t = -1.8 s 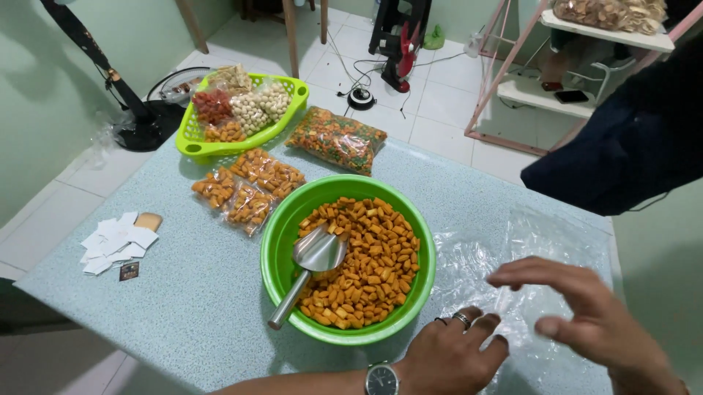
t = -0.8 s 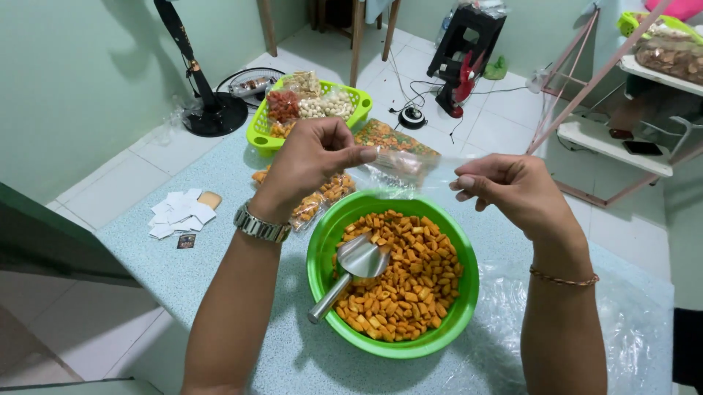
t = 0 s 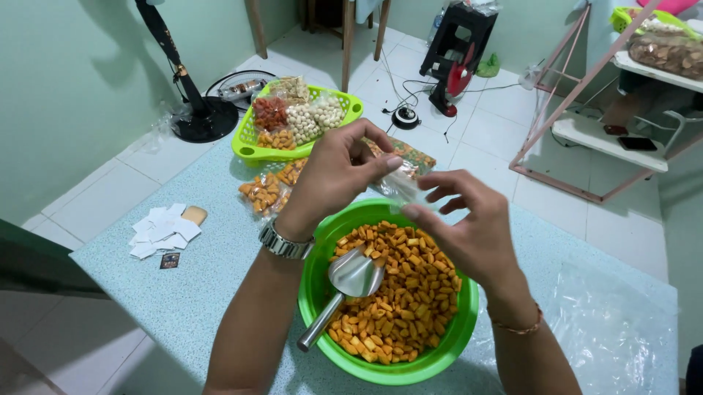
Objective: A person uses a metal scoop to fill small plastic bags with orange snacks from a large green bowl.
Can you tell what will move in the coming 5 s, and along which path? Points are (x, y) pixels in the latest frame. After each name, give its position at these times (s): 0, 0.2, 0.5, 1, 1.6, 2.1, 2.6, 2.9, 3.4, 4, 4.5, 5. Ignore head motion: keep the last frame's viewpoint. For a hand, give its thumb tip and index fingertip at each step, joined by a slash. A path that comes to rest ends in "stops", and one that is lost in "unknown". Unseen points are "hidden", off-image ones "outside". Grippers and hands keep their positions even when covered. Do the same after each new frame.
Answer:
metal scoop: (348, 284) (348, 284) (348, 284) (348, 284) (348, 284) (348, 284) (348, 284) (348, 284) (348, 284) (345, 264) (339, 276) (355, 270)
small clear plastic bag: (400, 184) (396, 195) (399, 193) (398, 192) (390, 193) (402, 214) (407, 225) (404, 225) (423, 205) (420, 207) (396, 194) (396, 197)
left hand: (398, 162)/(394, 151) (409, 174)/(402, 161) (391, 181)/(383, 157) (398, 184)/(400, 186) (382, 208)/(403, 189) (404, 218)/(393, 216) (401, 243)/(390, 238) (395, 249)/(377, 248) (375, 285)/(333, 269) (336, 255)/(325, 245) (319, 262)/(321, 258) (327, 275)/(332, 253)
right hand: (403, 207)/(419, 179) (399, 209)/(397, 199) (410, 195)/(411, 192) (404, 204)/(404, 194) (400, 211)/(402, 197) (421, 211)/(408, 203) (422, 224)/(409, 202) (416, 225)/(414, 208) (457, 207)/(443, 188) (448, 202)/(440, 185) (404, 196)/(400, 177) (402, 198)/(394, 180)

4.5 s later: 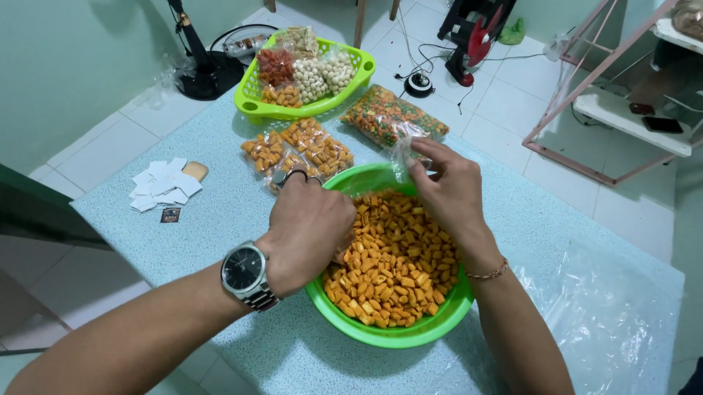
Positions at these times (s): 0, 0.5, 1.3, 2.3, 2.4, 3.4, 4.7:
metal scoop: (341, 241) (357, 237) (364, 232) (319, 224) (318, 231) (328, 224) (350, 217)
small clear plastic bag: (405, 160) (406, 163) (399, 159) (388, 162) (403, 175) (402, 223) (409, 222)
left hand: (321, 225)/(323, 221) (329, 239)/(335, 218) (373, 267)/(363, 214) (333, 260)/(306, 202) (334, 270)/(305, 220) (352, 262)/(315, 192) (365, 254)/(336, 198)
right hand: (414, 162)/(411, 142) (411, 164)/(405, 144) (416, 171)/(400, 152) (394, 204)/(370, 186) (407, 217)/(380, 199) (404, 224)/(387, 199) (409, 244)/(376, 183)

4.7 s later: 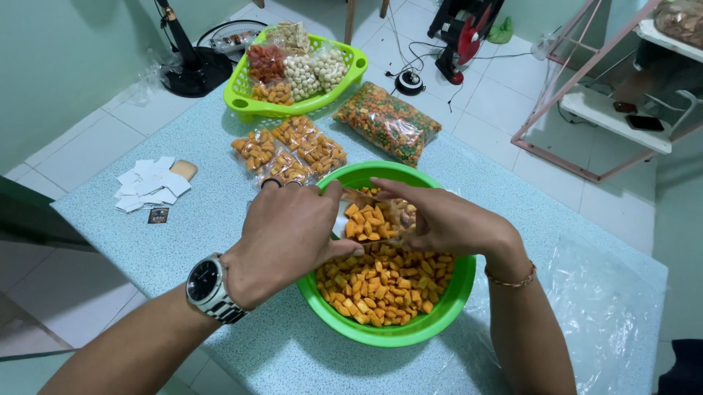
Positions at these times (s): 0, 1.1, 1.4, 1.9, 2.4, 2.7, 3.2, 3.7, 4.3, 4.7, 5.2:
metal scoop: (347, 216) (343, 216) (343, 199) (349, 204) (352, 203) (349, 199) (345, 199) (348, 199) stops
small clear plastic bag: (404, 221) (413, 265) (407, 276) (399, 279) (404, 279) (399, 274) (394, 272) (399, 272) (393, 263) (381, 249) (380, 253)
left hand: (361, 253)/(331, 197) (338, 257)/(341, 183) (328, 234)/(358, 162) (328, 229)/(377, 175) (333, 228)/(375, 169) (330, 225)/(371, 165) (319, 224)/(363, 161) (325, 231)/(367, 167) (324, 223)/(368, 161) (338, 229)/(372, 167) (323, 223)/(373, 167)
right hand: (405, 242)/(371, 181) (371, 250)/(354, 185) (385, 252)/(356, 184) (377, 240)/(352, 192) (367, 227)/(352, 205) (371, 233)/(354, 206) (376, 246)/(350, 199) (373, 230)/(352, 199) (379, 250)/(354, 203) (375, 224)/(353, 186) (373, 236)/(357, 228)

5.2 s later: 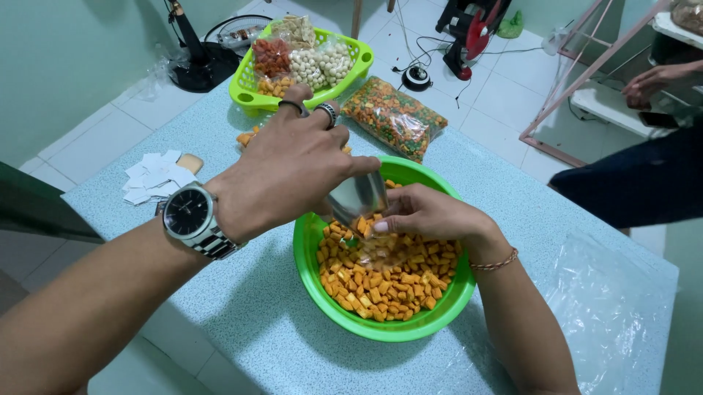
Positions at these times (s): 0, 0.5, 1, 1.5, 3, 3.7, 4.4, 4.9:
metal scoop: (355, 193) (344, 181) (298, 179) (348, 207) (353, 244) stops
small clear plastic bag: (382, 246) (378, 242) (378, 234) (398, 201) (377, 178) (377, 193) (392, 196) (420, 201)
left hand: (325, 215)/(376, 159) (325, 210)/(359, 144) (305, 216)/(291, 146) (348, 234)/(329, 189) (369, 147)/(360, 151) (372, 189)/(370, 168) (363, 181)/(363, 153) (360, 170)/(355, 146)
right hand: (375, 229)/(359, 221) (377, 210)/(358, 204) (383, 190)/(364, 183) (415, 166)/(403, 143) (379, 192)/(370, 175) (374, 205)/(369, 184) (404, 202)/(395, 196) (442, 225)/(432, 199)

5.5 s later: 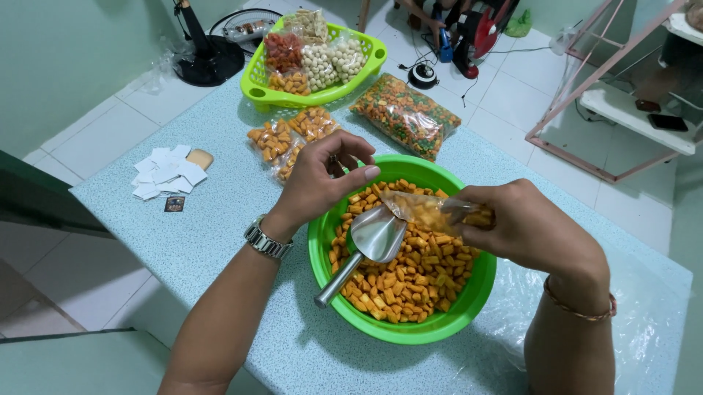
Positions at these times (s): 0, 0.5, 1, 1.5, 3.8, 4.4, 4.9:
small clear plastic bag: (433, 211) (441, 221) (450, 227) (452, 164) (415, 166) (425, 158) (420, 161)
left hand: (377, 171)/(371, 159) (403, 179)/(393, 190) (408, 170)/(404, 178) (419, 171)/(418, 140) (353, 380)/(418, 362) (411, 209)/(394, 170) (410, 214)/(389, 179)
right hand: (454, 235)/(444, 214) (472, 240)/(467, 229) (485, 249)/(472, 238) (466, 183)/(461, 166) (404, 217)/(391, 176) (407, 201)/(397, 165) (403, 207)/(393, 177)

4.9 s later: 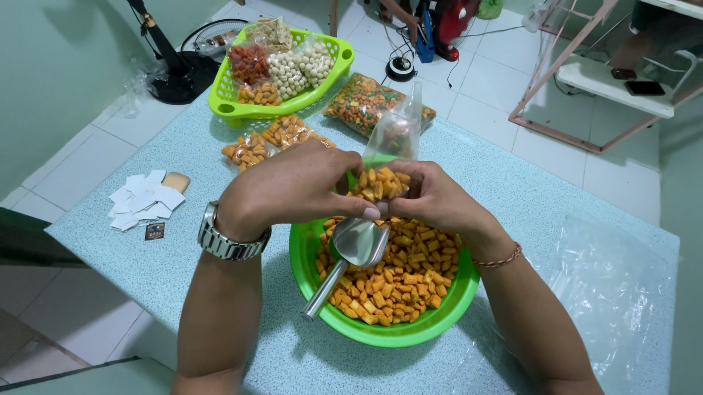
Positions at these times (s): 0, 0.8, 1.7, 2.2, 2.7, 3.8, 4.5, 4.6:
left hand: (381, 219)/(358, 185) (365, 198)/(364, 179) (365, 203)/(361, 186) (365, 202)/(360, 189) (366, 204)/(357, 193) (371, 205)/(359, 199) (365, 185)/(372, 167) (366, 185)/(373, 167)
right hand: (377, 210)/(366, 180) (371, 211)/(361, 187) (368, 216)/(358, 194) (367, 218)/(357, 198) (369, 219)/(358, 197) (373, 220)/(361, 196) (371, 206)/(364, 173) (370, 203)/(363, 173)

